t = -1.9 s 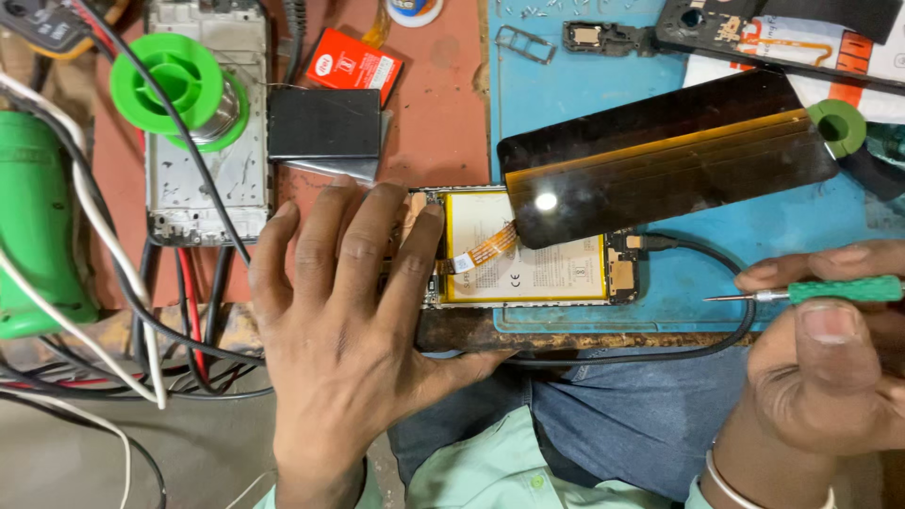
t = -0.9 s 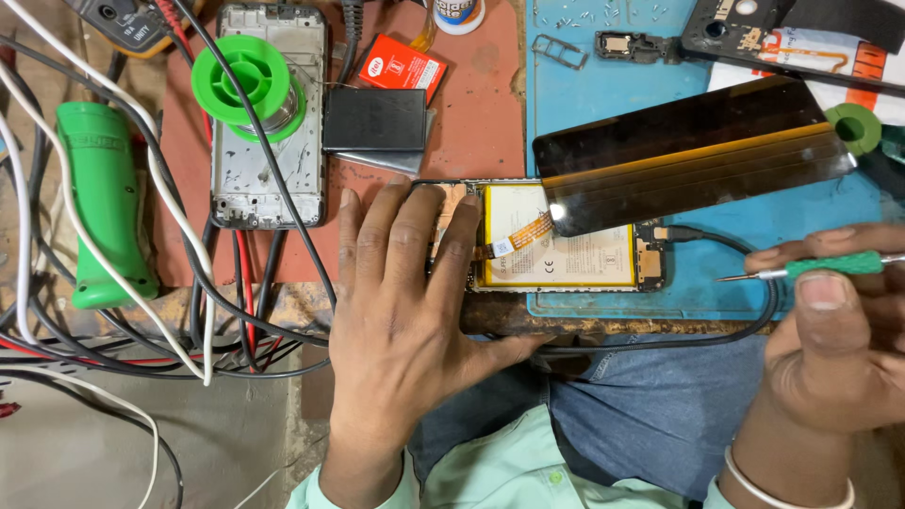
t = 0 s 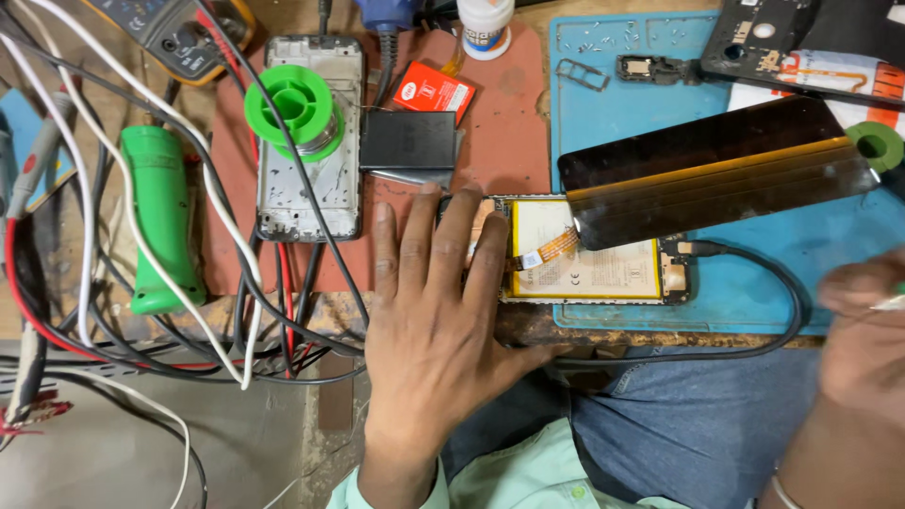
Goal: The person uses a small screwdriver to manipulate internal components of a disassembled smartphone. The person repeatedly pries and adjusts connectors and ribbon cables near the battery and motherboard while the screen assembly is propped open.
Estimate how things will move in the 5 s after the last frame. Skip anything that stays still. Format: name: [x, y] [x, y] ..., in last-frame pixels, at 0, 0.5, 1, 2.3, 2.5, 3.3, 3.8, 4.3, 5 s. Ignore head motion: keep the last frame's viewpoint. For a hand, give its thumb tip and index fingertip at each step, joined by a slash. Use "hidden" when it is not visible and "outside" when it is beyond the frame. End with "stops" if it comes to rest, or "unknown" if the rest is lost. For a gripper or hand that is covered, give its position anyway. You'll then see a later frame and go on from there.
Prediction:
small screwdriver with green grip: [896, 298] outside outside [895, 240] [891, 253] [835, 277] [893, 307] outside [880, 312]
left hand: [548, 352]/[492, 212] [543, 341]/[505, 211] [541, 345]/[502, 217] [535, 341]/[506, 236] [535, 337]/[505, 229] [555, 333]/[495, 242] [549, 340]/[498, 240] [500, 293]/[493, 241] [561, 314]/[497, 232]
right hand: [890, 268]/[861, 248] [898, 292]/[875, 291] outside/[874, 288] [879, 273]/outside [880, 270]/outside [804, 275]/[805, 264] [852, 314]/[853, 286] [874, 311]/[872, 287] [847, 331]/[849, 309]

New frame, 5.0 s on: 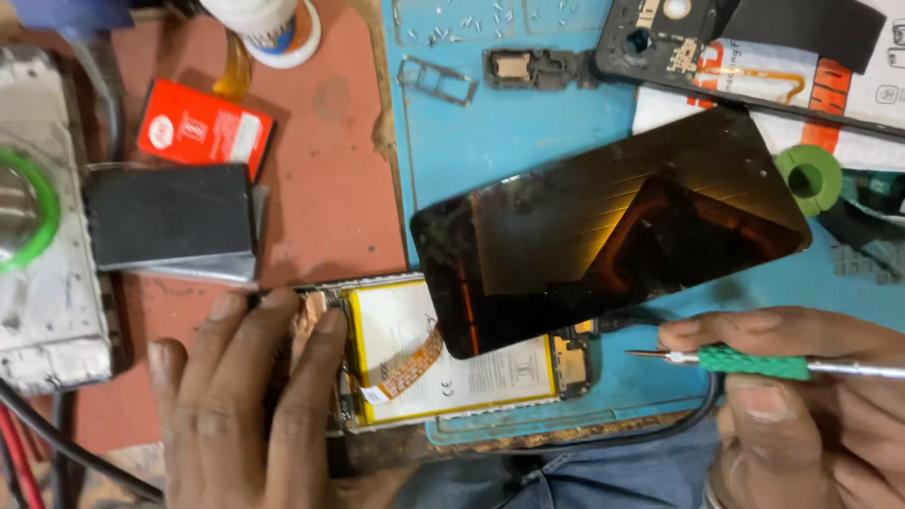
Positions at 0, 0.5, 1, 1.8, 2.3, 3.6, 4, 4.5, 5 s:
small screwdriver with green grip: [797, 368] [789, 391] [788, 410] [710, 356] [684, 368] [669, 342] [676, 361] [672, 372] [664, 366]
left hand: [434, 424]/[329, 330] [443, 436]/[338, 346] [449, 403]/[350, 327] [451, 413]/[344, 330] [445, 411]/[344, 326] [410, 420]/[335, 338] [435, 434]/[341, 338] [441, 422]/[340, 332] [431, 414]/[348, 335]
right hand: [763, 392]/[764, 358] [768, 406]/[762, 357] [684, 390]/[665, 318] [688, 392]/[697, 353] [639, 380]/[661, 355] [636, 346]/[719, 323] [618, 357]/[692, 336] [630, 368]/[722, 332] [597, 350]/[648, 329]

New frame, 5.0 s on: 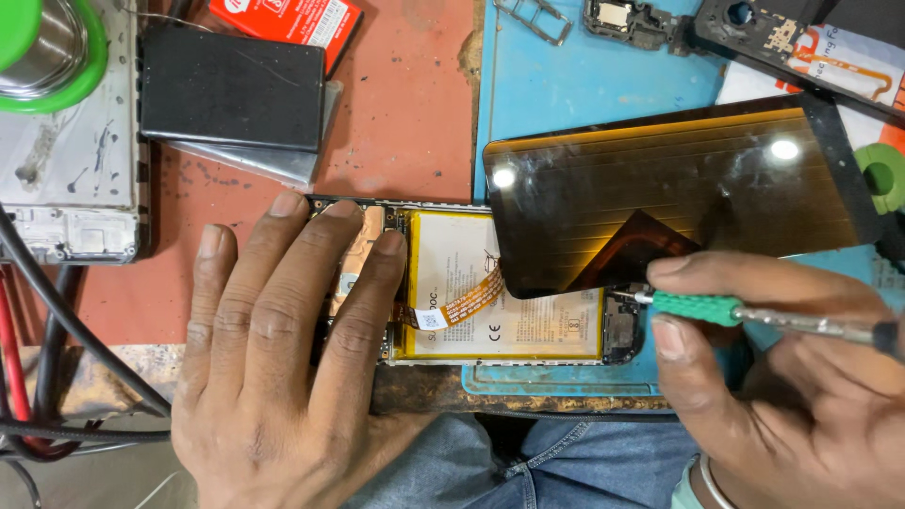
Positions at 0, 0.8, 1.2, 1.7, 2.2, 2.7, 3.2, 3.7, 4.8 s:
small screwdriver with green grip: [735, 312] [733, 314] [716, 325] [741, 308] [792, 309] [745, 379] [733, 377] [728, 369] [723, 383]
left hand: [463, 341]/[391, 235] [477, 346]/[385, 228] [481, 342]/[387, 228] [477, 326]/[387, 233] [480, 329]/[386, 232] [483, 334]/[391, 230] [488, 339]/[389, 233] [484, 335]/[390, 238] [489, 350]/[389, 230]
right hand: [659, 291]/[719, 274] [668, 318]/[800, 280] [675, 349]/[765, 268] [680, 313]/[843, 234] [715, 307]/[759, 298] [674, 373]/[737, 320] [667, 380]/[719, 345] [683, 394]/[693, 340] [674, 400]/[699, 357]

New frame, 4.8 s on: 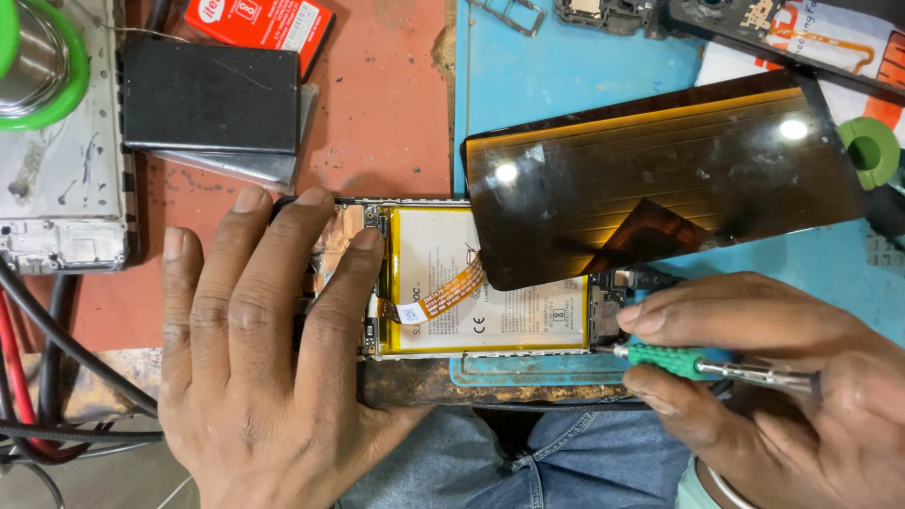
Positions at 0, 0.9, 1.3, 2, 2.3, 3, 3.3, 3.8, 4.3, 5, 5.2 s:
small screwdriver with green grip: [701, 365] [884, 373] hidden hidden hidden [804, 388] [789, 353] [792, 349] [796, 340] [828, 308] [873, 283]
left hand: [467, 340]/[363, 227] [467, 334]/[360, 230] [446, 324]/[352, 236] [368, 344]/[341, 283] [396, 340]/[349, 254] [447, 331]/[359, 233] [435, 321]/[330, 279] [382, 321]/[356, 306] [397, 327]/[353, 297] [385, 328]/[360, 298] [428, 362]/[367, 301]
right hand: [654, 384]/[678, 341] [768, 335]/[791, 304] [811, 355]/[831, 342] [807, 350]/[815, 339] [801, 349]/[808, 340] [792, 331]/[792, 321] [785, 310]/[783, 302] [785, 299]/[778, 293] [793, 301]/[782, 297] [797, 313]/[778, 303] [810, 310]/[784, 291]

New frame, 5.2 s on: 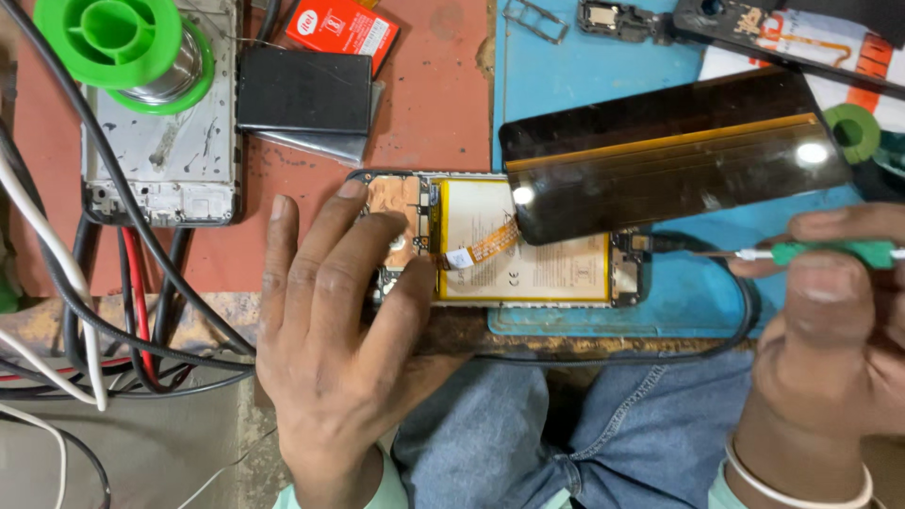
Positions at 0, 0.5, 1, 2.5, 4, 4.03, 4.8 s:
small screwdriver with green grip: [877, 254] [888, 238] [873, 272] outside outside outside outside
left hand: [470, 324]/[422, 264] [463, 327]/[432, 267] [490, 332]/[430, 267] [490, 310]/[436, 262] [493, 295]/[434, 254] stops
right hand: [817, 280]/[797, 269] [836, 256]/[805, 243] [826, 250]/[801, 236] outside/[900, 261] [885, 306]/[865, 293] stops

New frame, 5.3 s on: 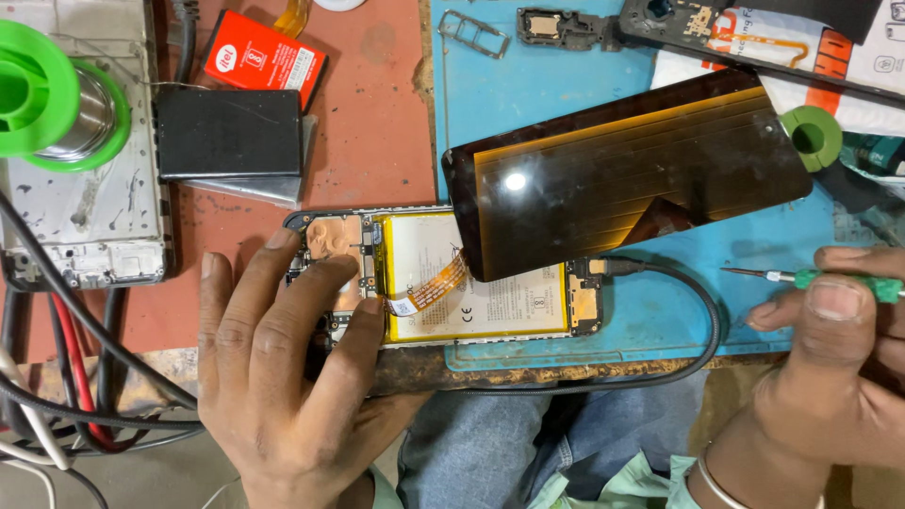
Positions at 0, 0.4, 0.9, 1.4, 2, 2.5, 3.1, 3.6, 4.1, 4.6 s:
small screwdriver with green grip: [884, 288] [879, 287] [826, 277] [843, 267] [461, 439] [458, 407] stops
left hand: [449, 349]/[372, 304] [447, 352]/[372, 301] [418, 387]/[355, 326] [427, 369]/[357, 320] [425, 347]/[311, 300] [415, 339]/[318, 292] [414, 342]/[328, 292] [415, 347]/[321, 291] stops
right hand: [856, 319]/[834, 294] [858, 322]/[833, 295] [829, 317]/[811, 291] [811, 321]/[807, 299] [402, 422]/[420, 386] [411, 389]/[434, 367] [407, 395]/[428, 365] [407, 393]/[433, 362] [406, 388]/[428, 365] [407, 385]/[430, 361]

